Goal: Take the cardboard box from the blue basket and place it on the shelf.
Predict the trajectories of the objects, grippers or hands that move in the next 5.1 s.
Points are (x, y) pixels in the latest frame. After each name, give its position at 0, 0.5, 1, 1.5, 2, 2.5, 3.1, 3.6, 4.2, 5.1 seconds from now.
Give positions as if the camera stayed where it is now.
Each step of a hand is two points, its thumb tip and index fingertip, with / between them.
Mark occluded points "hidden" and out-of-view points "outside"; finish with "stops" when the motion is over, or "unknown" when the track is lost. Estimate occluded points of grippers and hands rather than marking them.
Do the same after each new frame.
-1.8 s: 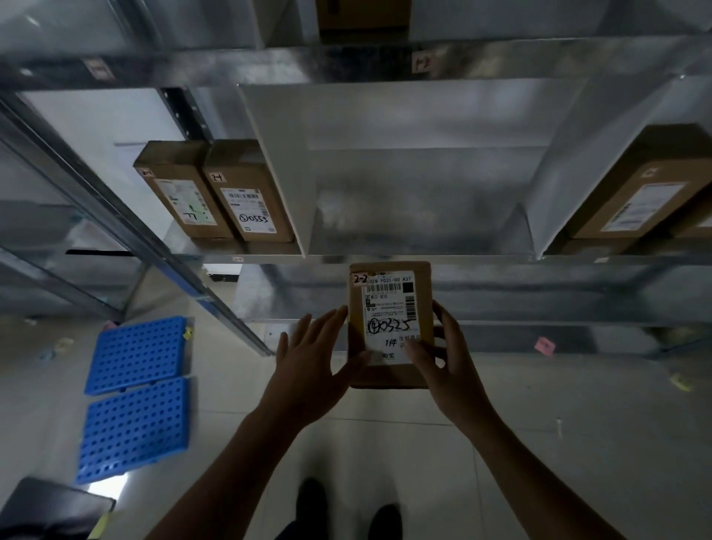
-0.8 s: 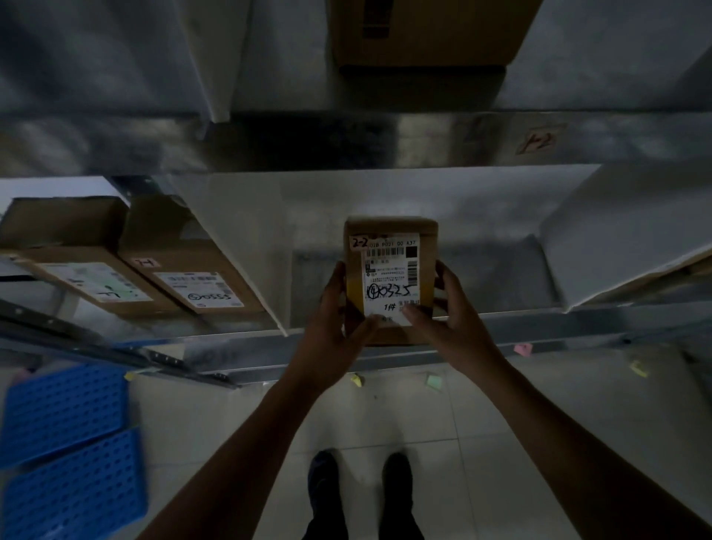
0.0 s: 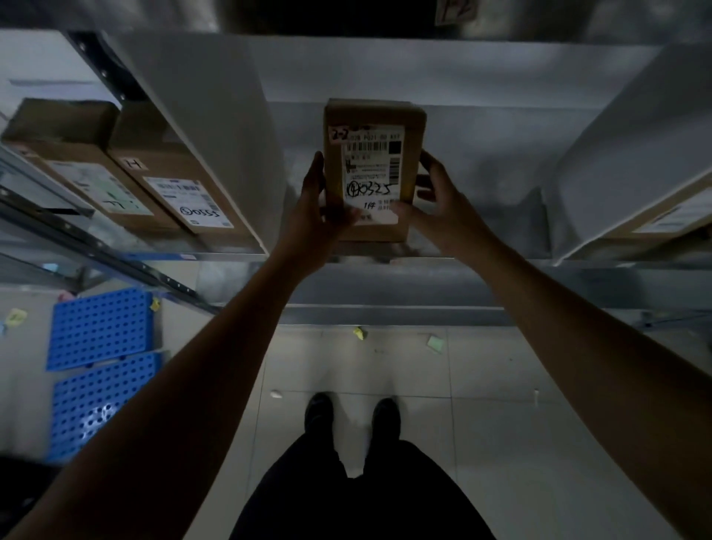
cardboard box marked 0325: (373, 171) (355, 174) (349, 175) (345, 187) stops
left hand: (355, 214)/(322, 157) (344, 213)/(323, 168) (338, 213)/(307, 176) (339, 294)/(305, 255) outside/(183, 506) outside outside unknown
right hand: (390, 203)/(417, 150) (370, 209)/(386, 161) (357, 212)/(374, 166) (383, 279)/(387, 239) (273, 495)/(247, 430) outside outside unknown

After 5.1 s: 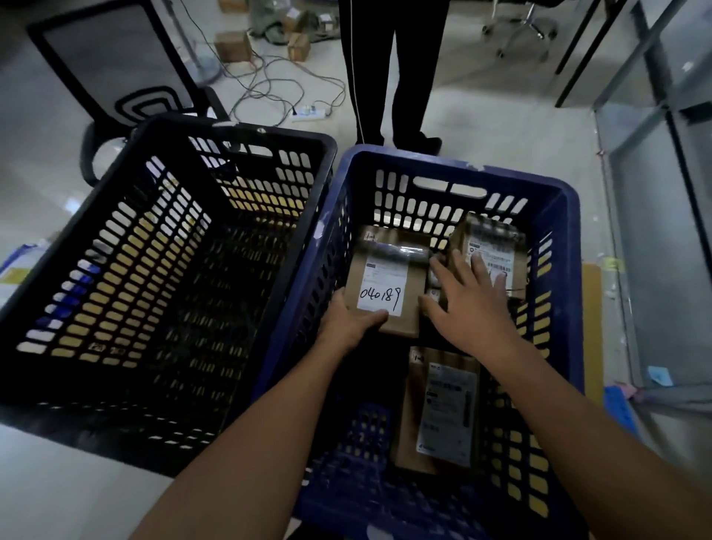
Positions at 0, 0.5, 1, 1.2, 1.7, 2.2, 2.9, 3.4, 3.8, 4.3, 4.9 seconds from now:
cardboard box marked 040189: (386, 282) (393, 278) (409, 230) (413, 232) (425, 389) hidden hidden hidden hidden hidden hidden
left hand: (385, 317)/(353, 295) (384, 314)/(358, 287) (396, 294)/(345, 240) (392, 294)/(346, 224) (363, 446)/(346, 310) unknown
right hand: (423, 294)/(434, 254) (424, 281)/(444, 245) (429, 275)/(460, 221) (435, 283)/(479, 217) (418, 511)/(551, 408) unknown

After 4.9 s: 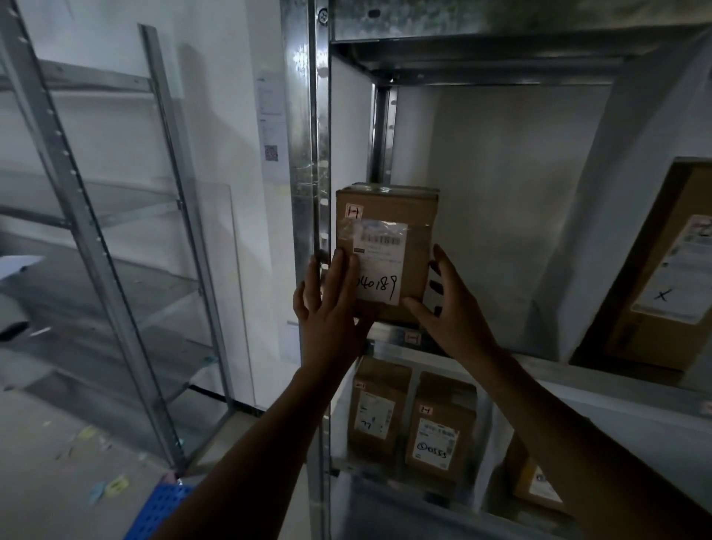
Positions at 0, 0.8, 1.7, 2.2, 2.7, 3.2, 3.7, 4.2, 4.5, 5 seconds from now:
left hand: (375, 311)/(347, 260) outside/(142, 508) unknown
right hand: (404, 299)/(435, 245) (222, 537)/(220, 473) unknown

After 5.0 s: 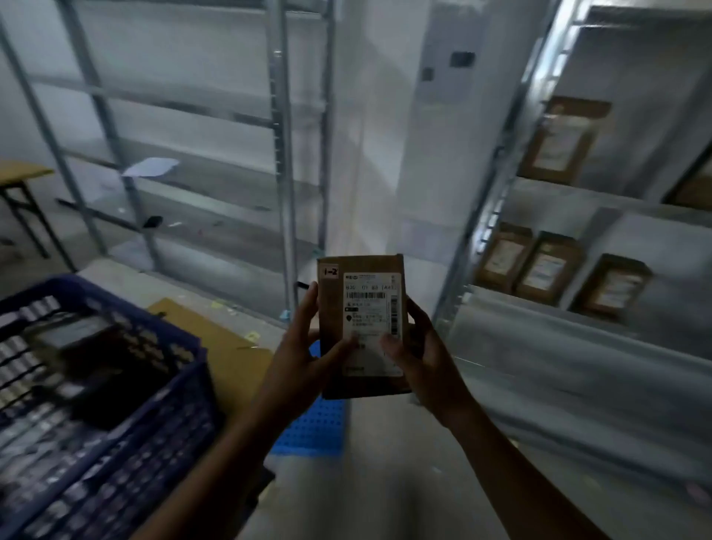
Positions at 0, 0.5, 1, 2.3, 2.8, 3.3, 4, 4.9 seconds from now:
cardboard box with 1-2 sticker: (364, 325) outside outside outside outside outside hidden hidden
left hand: (356, 339)/(324, 278) outside/(703, 333) outside outside outside outside outside/(649, 525) outside
right hand: (383, 333)/(399, 291) outside outside outside outside outside outside/(653, 460) (416, 518)/(365, 465)

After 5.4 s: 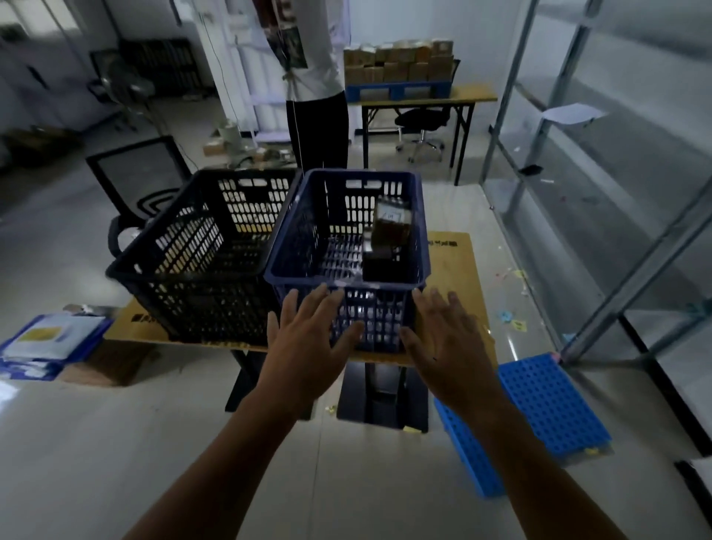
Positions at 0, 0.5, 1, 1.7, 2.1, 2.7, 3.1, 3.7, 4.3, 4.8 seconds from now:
small taped cardboard box with 2-2 sticker: (392, 223) (392, 223) (392, 217) (390, 228) (382, 220) (366, 216) (445, 297) outside hidden hidden
left hand: (357, 326)/(338, 286) (370, 231)/(353, 214) (383, 207)/(371, 203) (379, 220)/(361, 214) (368, 213)/(364, 206) (337, 217)/(341, 195) (389, 283)/(408, 256) outside unknown
right hand: (404, 328)/(419, 288) (394, 244)/(407, 223) (393, 207)/(409, 187) (396, 214)/(412, 191) (391, 203)/(413, 189) (352, 220)/(384, 194) (415, 313)/(478, 296) unknown

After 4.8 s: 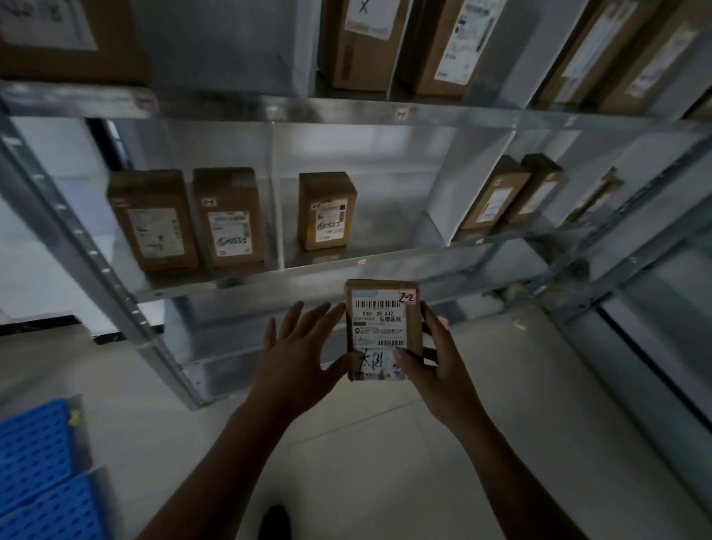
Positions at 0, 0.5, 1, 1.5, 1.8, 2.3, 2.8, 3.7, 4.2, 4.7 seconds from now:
small taped cardboard box with 2-2 sticker: (384, 331) (410, 269) (424, 224) (398, 209) (392, 208) (399, 208) (399, 208) hidden hidden hidden
left hand: (355, 355)/(339, 300) (391, 291)/(374, 243) (413, 246)/(390, 213) (388, 230)/(376, 203) (385, 232)/(368, 209) (404, 252)/(381, 235) (377, 335)/(337, 329) unknown
right hand: (396, 351)/(418, 304) (419, 285)/(438, 247) (433, 236)/(436, 210) (403, 229)/(405, 212) (398, 230)/(404, 211) (428, 242)/(416, 225) (390, 308)/(356, 287) outside unknown

